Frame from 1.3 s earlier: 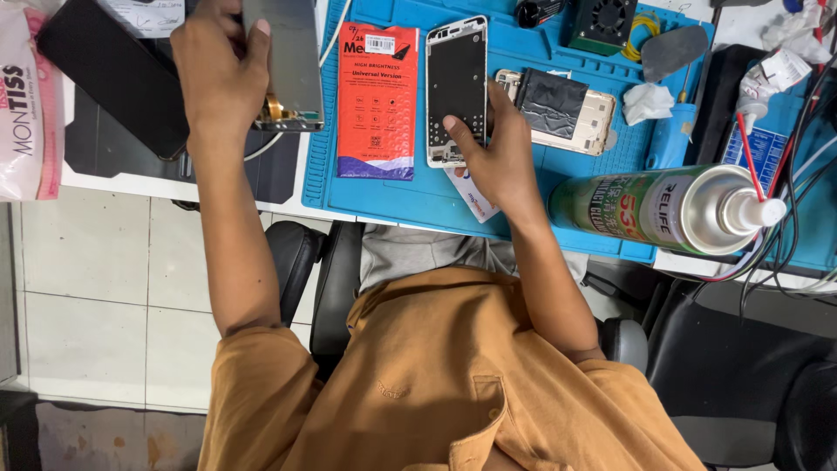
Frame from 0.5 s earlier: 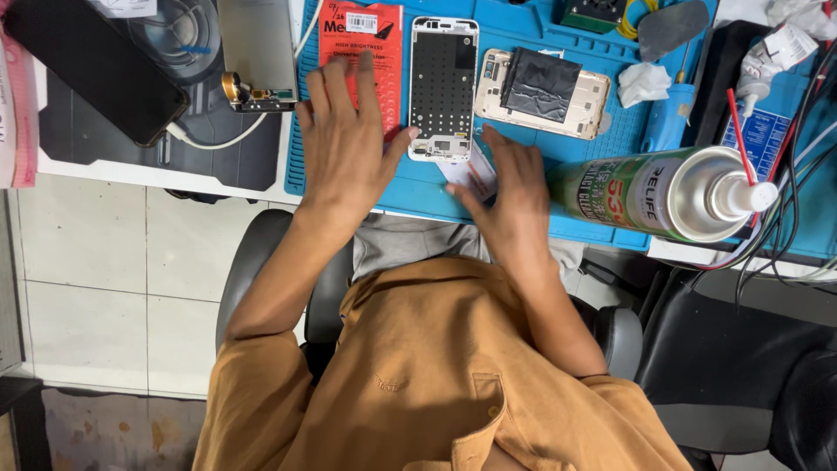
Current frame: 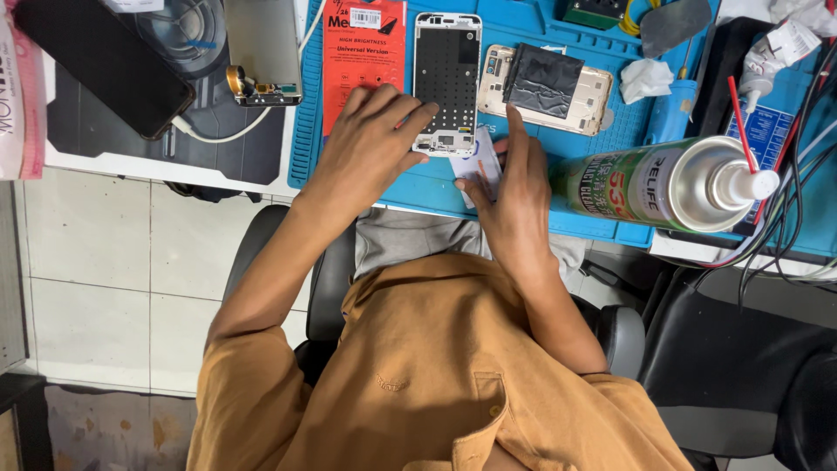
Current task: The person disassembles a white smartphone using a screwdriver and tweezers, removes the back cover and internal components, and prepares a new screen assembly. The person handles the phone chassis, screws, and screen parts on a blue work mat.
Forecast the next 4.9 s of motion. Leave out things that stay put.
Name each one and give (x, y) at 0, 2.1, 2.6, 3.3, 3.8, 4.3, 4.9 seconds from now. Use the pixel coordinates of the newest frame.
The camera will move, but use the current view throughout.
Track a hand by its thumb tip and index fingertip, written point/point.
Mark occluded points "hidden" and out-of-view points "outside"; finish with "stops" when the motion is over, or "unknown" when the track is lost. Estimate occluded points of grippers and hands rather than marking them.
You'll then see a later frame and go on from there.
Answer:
white phone chassis with black perforated plate: (446, 84) (454, 73) (504, 54) (492, 105) (540, 108) (727, 143) (710, 91)
blue rotary tool with metal rod: (671, 111) (671, 111) (671, 111) (723, 175) (647, 201) (670, 248) (694, 263)
white plastic card with logo: (476, 165) (533, 140) (586, 160) (563, 176) stops
thin dark gray pad: (675, 25) (675, 25) (675, 25) (675, 25) (676, 52) (677, 81) (647, 69)
left hand: (424, 163)/(433, 106) (518, 147)/(511, 101) (522, 104)/(494, 25) (502, 147)/(447, 20) (526, 82)/(547, 77) (701, 91)/(747, 93) (704, 45)/(702, 54)
right hand: (464, 183)/(514, 108) (476, 74)/outside (611, 168)/(622, 137) (735, 195)/(778, 158) (660, 210)/(682, 166) (697, 262)/(723, 213) (760, 283)/(748, 237)

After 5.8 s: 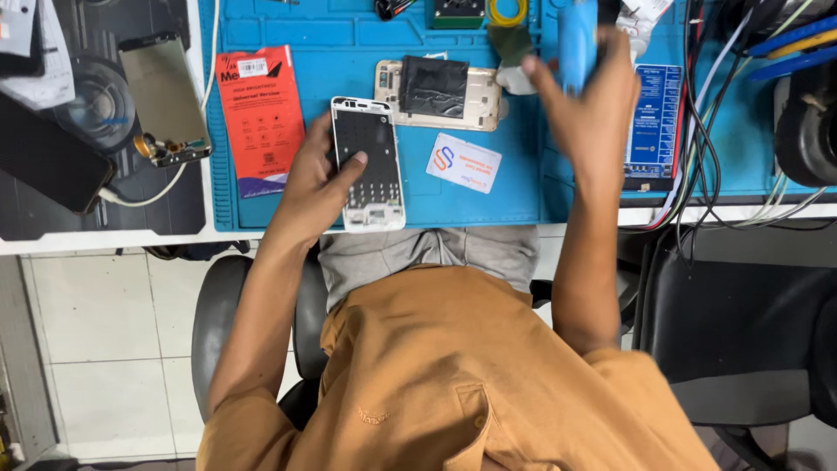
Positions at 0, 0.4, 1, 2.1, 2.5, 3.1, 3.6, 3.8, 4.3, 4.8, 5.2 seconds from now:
white phone chassis with black perforated plate: (368, 164) (348, 150) (345, 130) (347, 140) stops
blue rotary tool with metal rod: (577, 42) (567, 14) (599, 5) (558, 224) (591, 182) (553, 173) (542, 183) (546, 180) (543, 176) (435, 173) (410, 163)
thin dark gray pad: (511, 46) (511, 46) (550, 24) stops
left hand: (365, 156)/(345, 108) (344, 163)/(297, 101) (378, 162)/(318, 113) (352, 219)/(346, 204) (228, 159)/(226, 145) (93, 246)/(103, 235) (170, 174)/(188, 155) (141, 195)/(170, 162) (135, 198)/(151, 161) (145, 197)/(152, 166) (176, 179)/(181, 160)
right hand: (531, 73)/(581, 43) (526, 56)/(570, 16) (564, 36)/outside (551, 253)/(544, 200) (559, 206)/(576, 146) (516, 202)/(525, 144) (507, 214)/(518, 158) (509, 211)/(522, 153) (505, 208)/(516, 150) (381, 200)/(420, 164) (387, 173)/(405, 154)

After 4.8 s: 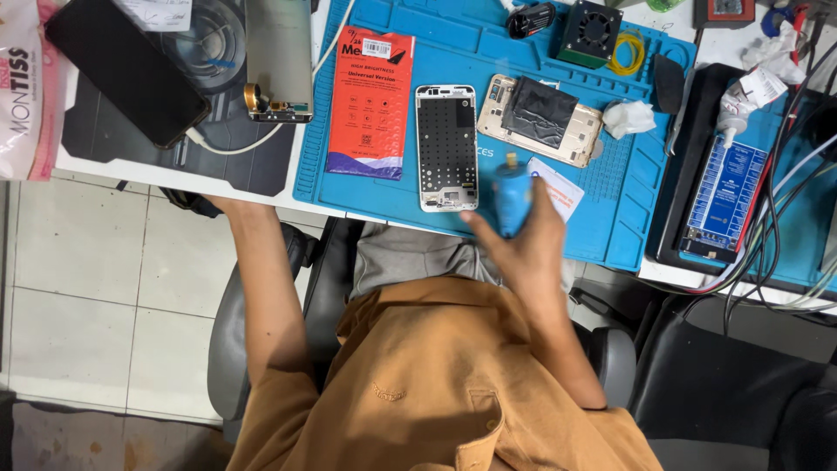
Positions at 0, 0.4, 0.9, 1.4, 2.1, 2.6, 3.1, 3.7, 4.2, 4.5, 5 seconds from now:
white phone chassis with black perforated plate: (447, 148) (447, 148) (448, 150) (450, 153) (473, 160) (480, 163) (535, 167) (577, 162) (559, 156) (550, 140) (514, 115)
blue rotary tool with metal rod: (511, 199) (485, 180) (512, 162) (529, 168) (551, 161) (554, 169) (626, 199) (653, 211) (637, 217) (622, 221) (560, 245)
left hand: (198, 142)/(212, 111) (236, 132)/(244, 113) (289, 131)/(297, 119) (346, 196)/(344, 192) (365, 212)/(368, 227) (413, 154)/(419, 167) (432, 118)/(442, 136) (453, 136)/(494, 58) (454, 114)/(569, 104) (475, 107)/(577, 103) (456, 93)/(546, 77)
right hand: (464, 215)/(512, 190) (471, 189)/(497, 175) (482, 176)/(504, 162) (483, 181)/(509, 153) (500, 180)/(527, 152) (503, 175)/(532, 162) (564, 199)/(608, 177) (598, 206)/(636, 198) (574, 207)/(617, 203) (591, 221)/(600, 201) (541, 256)/(588, 199)

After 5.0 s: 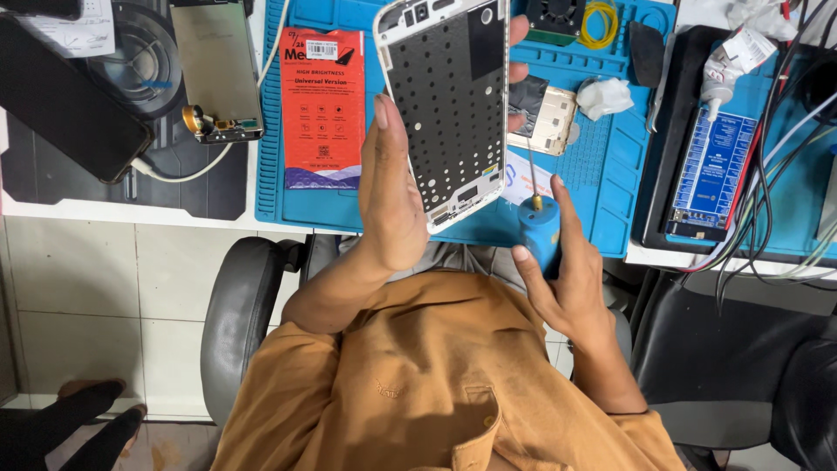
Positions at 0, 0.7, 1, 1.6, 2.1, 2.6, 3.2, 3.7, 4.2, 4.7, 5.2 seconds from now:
white phone chassis with black perforated plate: (445, 115) (444, 114) (446, 113) (454, 114) (467, 120) (471, 122) (487, 135) (473, 121) (404, 94) (389, 91) (378, 91)
blue rotary tool with metal rod: (539, 233) (534, 237) (535, 237) (536, 235) (542, 227) (545, 224) (564, 207) (574, 218) (543, 258) (517, 274) (512, 272)
left hand: (374, 100)/(483, 63) (374, 98)/(478, 62) (378, 98)/(479, 61) (387, 102)/(482, 64) (401, 111)/(491, 68) (407, 114)/(495, 71) (428, 125)/(503, 91) (397, 112)/(495, 89) (308, 108)/(409, 39) (298, 109)/(380, 30) (295, 128)/(351, 25)
right hand: (520, 246)/(564, 181) (517, 248)/(557, 186) (516, 247)/(556, 187) (517, 245)/(559, 185) (521, 237)/(568, 178) (524, 234)/(574, 176) (541, 214)/(597, 156) (546, 223)/(600, 168) (523, 258)/(552, 209) (500, 277)/(522, 225) (495, 277)/(519, 226)

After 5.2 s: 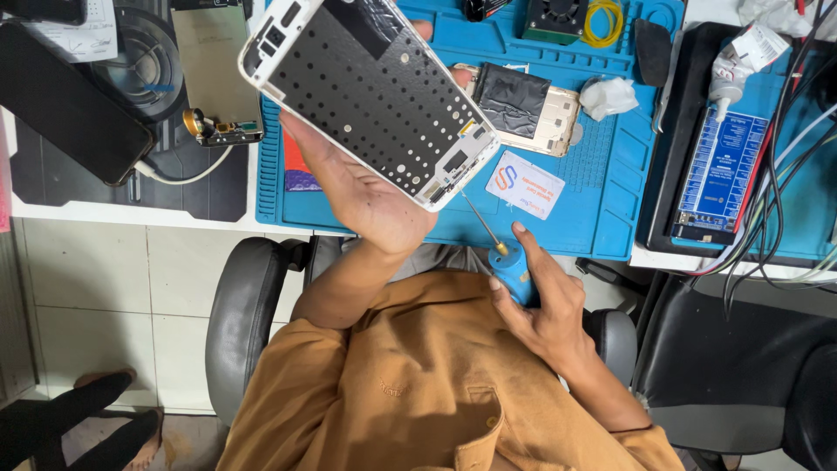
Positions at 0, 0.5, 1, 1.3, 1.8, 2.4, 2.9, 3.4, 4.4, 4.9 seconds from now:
white phone chassis with black perforated plate: (370, 92) (363, 104) (333, 182) (342, 199) (324, 195) (322, 190) (382, 77) (495, 117) (506, 125) (506, 124)
blue rotary tool with metal rod: (513, 272) (506, 270) (475, 278) (467, 281) (461, 273) (458, 282) (535, 244) (588, 248) (566, 245) (571, 236)
left hand: (287, 130)/(342, 25) (278, 154)/(307, 37) (284, 268)/(256, 150) (306, 292)/(277, 199) (298, 289)/(260, 175) (290, 283)/(251, 158) (254, 72)/(377, 8) (433, 57)/(538, 52) (462, 59)/(560, 61) (463, 60)/(563, 63)
right hand: (496, 277)/(520, 226) (493, 275)/(517, 222) (458, 290)/(483, 228) (452, 293)/(461, 234) (451, 286)/(453, 227) (448, 292)/(446, 233) (511, 262)/(540, 194) (573, 264)/(591, 205) (560, 274)/(558, 201) (563, 264)/(566, 188)

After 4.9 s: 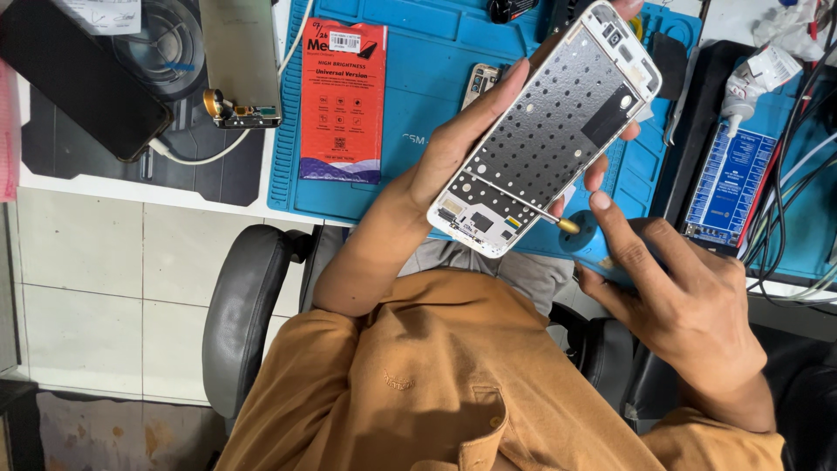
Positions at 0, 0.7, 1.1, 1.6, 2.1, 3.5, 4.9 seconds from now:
blue rotary tool with metal rod: (595, 243) (601, 238) (604, 235) (605, 230) (597, 231) (679, 188) (561, 207)
left hand: (509, 60)/(606, 71) (509, 63)/(600, 71) (508, 66)/(598, 70) (506, 64)/(596, 66) (504, 60)/(598, 61) (511, 95)/(591, 77) (511, 127)/(542, 35)
right hand: (582, 271)/(596, 195) (584, 262)/(606, 188) (590, 259)/(615, 186) (586, 250)/(616, 174) (583, 252)/(607, 179) (637, 196)/(719, 111) (528, 212)/(594, 148)

